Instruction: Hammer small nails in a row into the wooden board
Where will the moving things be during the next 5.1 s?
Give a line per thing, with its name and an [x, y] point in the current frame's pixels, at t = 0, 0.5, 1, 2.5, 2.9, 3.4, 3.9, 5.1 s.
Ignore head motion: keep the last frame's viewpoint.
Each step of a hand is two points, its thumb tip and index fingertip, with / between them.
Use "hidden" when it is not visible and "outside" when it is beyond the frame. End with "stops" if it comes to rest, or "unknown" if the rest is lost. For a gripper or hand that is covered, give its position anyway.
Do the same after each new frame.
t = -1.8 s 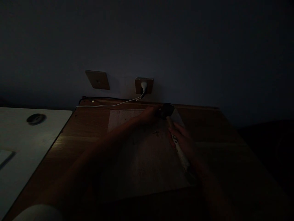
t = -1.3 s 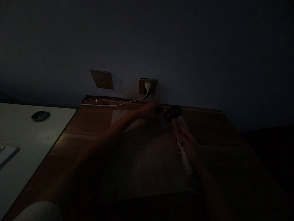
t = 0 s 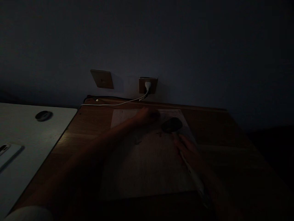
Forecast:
rubber mallet with pale handle: [185, 158] [181, 148] [179, 149] [186, 162] [186, 161] [175, 149] [171, 147] [183, 162]
left hand: [156, 118]/[159, 118] [157, 118]/[162, 109] [155, 118]/[160, 111] [150, 117]/[154, 117] [149, 119]/[153, 119] [150, 118]/[155, 112] [151, 119]/[156, 109] [159, 134]/[160, 133]
right hand: [172, 139]/[173, 141] [167, 125]/[170, 132] [165, 129]/[167, 132] [175, 138]/[178, 146] [176, 139]/[178, 147] [162, 128]/[164, 132] [157, 127]/[158, 128] [171, 139]/[171, 140]

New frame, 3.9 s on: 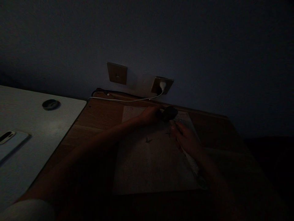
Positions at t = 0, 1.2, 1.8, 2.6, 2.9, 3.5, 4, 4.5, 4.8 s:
rubber mallet with pale handle: [182, 147] [191, 162] [191, 162] [191, 162] [191, 162] [191, 162] [190, 161] [178, 146] [176, 146]
left hand: [160, 118]/[165, 109] [167, 134]/[168, 133] [149, 115]/[152, 117] [154, 117]/[156, 118] [154, 117]/[156, 118] [153, 117]/[157, 118] [153, 117]/[157, 117] [153, 118]/[159, 109] [154, 119]/[160, 110]
right hand: [169, 127]/[168, 128] [181, 139]/[179, 140] [181, 139]/[181, 143] [182, 139]/[182, 143] [182, 139]/[181, 142] [182, 139]/[182, 143] [179, 138]/[179, 142] [166, 124]/[165, 127] [162, 124]/[161, 124]

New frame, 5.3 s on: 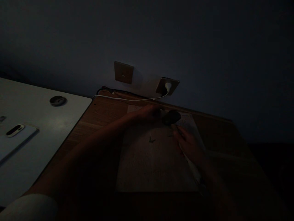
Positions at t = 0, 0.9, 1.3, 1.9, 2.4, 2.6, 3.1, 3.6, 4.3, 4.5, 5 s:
rubber mallet with pale handle: [183, 153] [190, 164] [192, 165] [191, 163] [176, 145] [172, 145] [180, 157] [179, 159] stops
small metal nail: [150, 139] [150, 139] [150, 139] [150, 139] [150, 139] [150, 139] hidden hidden [151, 112] stops
left hand: [156, 118]/[163, 111] [162, 124]/[164, 126] [152, 117]/[155, 116] [152, 118]/[154, 119] [153, 117]/[159, 110] [154, 117]/[158, 109] [149, 125]/[153, 122] [150, 141]/[155, 141] [148, 115]/[152, 114] [146, 116]/[151, 116] [147, 116]/[151, 113]
right hand: [171, 131]/[169, 130] [181, 141]/[178, 140] [182, 142]/[180, 144] [181, 142]/[178, 142] [165, 124]/[164, 128] [161, 126]/[160, 127] [166, 135]/[165, 136] [169, 137]/[167, 138] [170, 138]/[169, 142] [170, 138]/[170, 144] [168, 138]/[168, 142]

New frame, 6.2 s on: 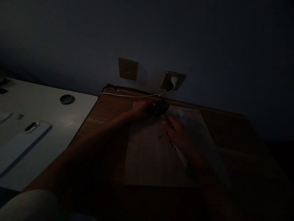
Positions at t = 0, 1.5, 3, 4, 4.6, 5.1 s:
rubber mallet with pale handle: [174, 142] [187, 155] [169, 140] [181, 148] stops
pale wooden board: [169, 143] [169, 143] [169, 143] [169, 143] [197, 150] [253, 166]
small metal nail: [161, 136] [150, 108] [148, 108] stops
left hand: [154, 111]/[158, 104] [147, 111]/[149, 110] [146, 113]/[151, 102] [140, 119]/[141, 109] [162, 156]/[170, 143] [205, 178]/[213, 168]
right hand: [161, 121]/[160, 122] [172, 134]/[173, 136] [154, 120]/[156, 122] [199, 144]/[195, 150] [241, 173]/[237, 166] unknown

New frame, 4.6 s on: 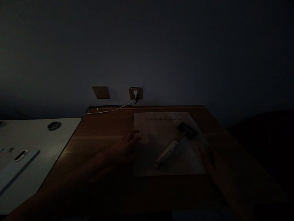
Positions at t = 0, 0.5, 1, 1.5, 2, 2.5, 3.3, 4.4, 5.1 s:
rubber mallet with pale handle: [176, 143] [176, 143] [176, 143] [176, 143] [152, 144] [156, 138] stops
pale wooden board: [167, 142] [201, 141] [180, 138] [140, 141] stops
left hand: [137, 153]/[142, 141] [173, 161]/[179, 152] [151, 155]/[158, 150] [101, 158]/[111, 154] [117, 150]/[123, 143] [122, 119]/[125, 118] [120, 120]/[123, 119] [125, 118]/[127, 121] [126, 106]/[129, 111]

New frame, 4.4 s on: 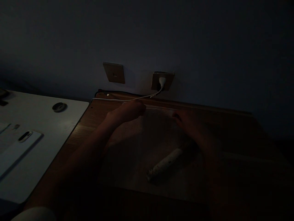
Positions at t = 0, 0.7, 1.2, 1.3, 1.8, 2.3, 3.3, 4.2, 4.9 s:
left hand: [140, 111]/[141, 116] [146, 98]/[149, 106] [149, 114]/[148, 111] [147, 115]/[148, 112] [146, 113]/[146, 113] [150, 103]/[148, 108] [152, 113]/[154, 114] [167, 113]/[164, 121] [122, 130]/[123, 125]
right hand: [175, 117]/[171, 119] [173, 119]/[168, 118] [170, 117]/[167, 116] [169, 117]/[165, 115] [168, 117]/[163, 115] [164, 116]/[159, 116] [165, 114]/[160, 112] [165, 111]/[162, 105] [210, 137]/[211, 133]

